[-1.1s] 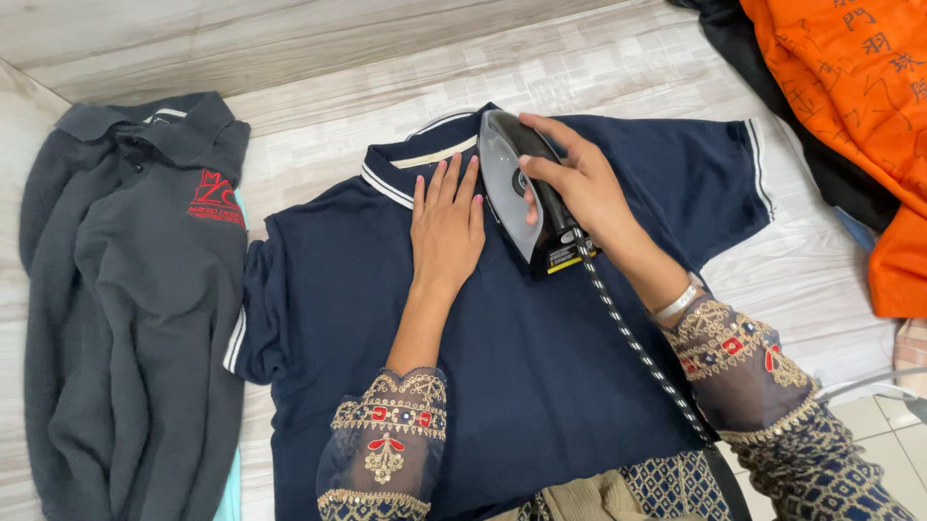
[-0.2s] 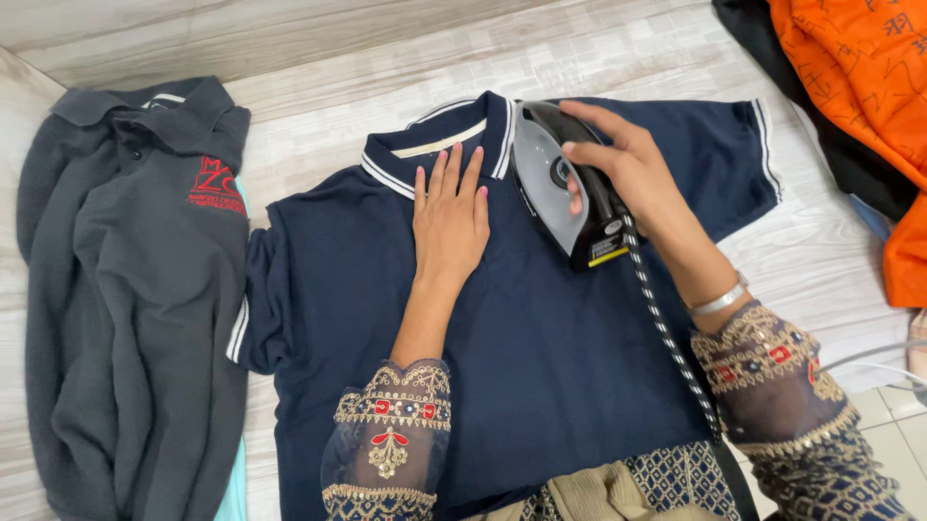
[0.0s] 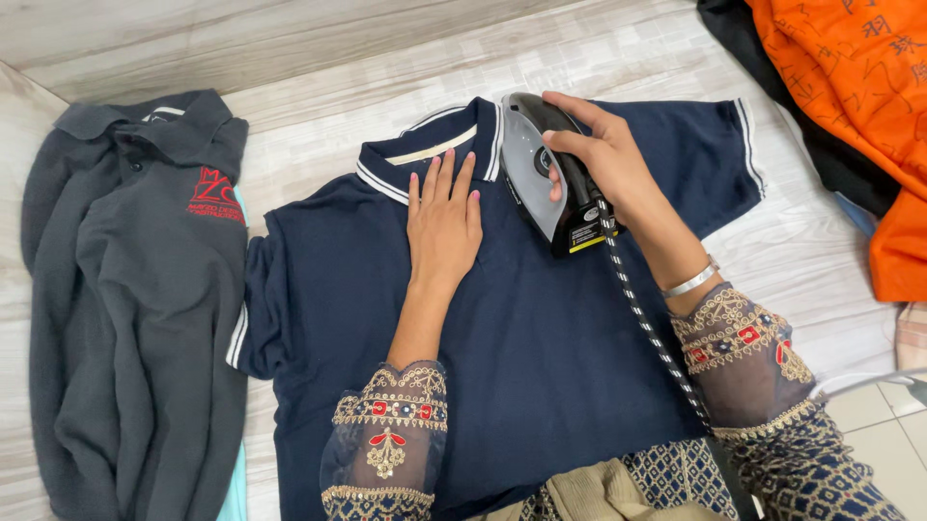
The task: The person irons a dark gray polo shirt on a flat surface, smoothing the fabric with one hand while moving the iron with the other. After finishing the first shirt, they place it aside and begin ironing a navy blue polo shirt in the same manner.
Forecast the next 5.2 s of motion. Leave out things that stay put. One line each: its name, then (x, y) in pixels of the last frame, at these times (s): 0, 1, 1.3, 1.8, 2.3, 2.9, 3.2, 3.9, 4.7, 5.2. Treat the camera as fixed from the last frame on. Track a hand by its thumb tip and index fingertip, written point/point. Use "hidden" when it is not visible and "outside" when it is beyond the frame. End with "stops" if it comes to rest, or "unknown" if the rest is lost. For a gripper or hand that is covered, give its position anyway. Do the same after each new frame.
gray and black iron: (552, 174) (519, 251) (535, 318) (597, 312) (573, 208) (656, 146) (711, 170) (610, 233) (664, 229) (587, 208)
navy blue polo shirt: (497, 304) (497, 304) (497, 304) (497, 304) (497, 304) (497, 304) (497, 304) (458, 313) (466, 310) (466, 310)
left hand: (475, 193)/(470, 153) (436, 168)/(449, 152) (438, 168)/(457, 159) (470, 176)/(447, 141) (533, 201)/(505, 155) (536, 208)/(518, 166) (534, 208)/(516, 167) (449, 235)/(444, 190) (551, 184)/(527, 137) (521, 161)/(493, 116)
right hand: (546, 139)/(538, 95) (517, 235)/(496, 183) (549, 324)/(501, 275) (617, 316)/(580, 252) (572, 181)/(556, 132) (665, 113)/(659, 71) (716, 146)/(718, 97) (617, 214)/(600, 164) (680, 209)/(655, 162) (595, 189)/(574, 139)

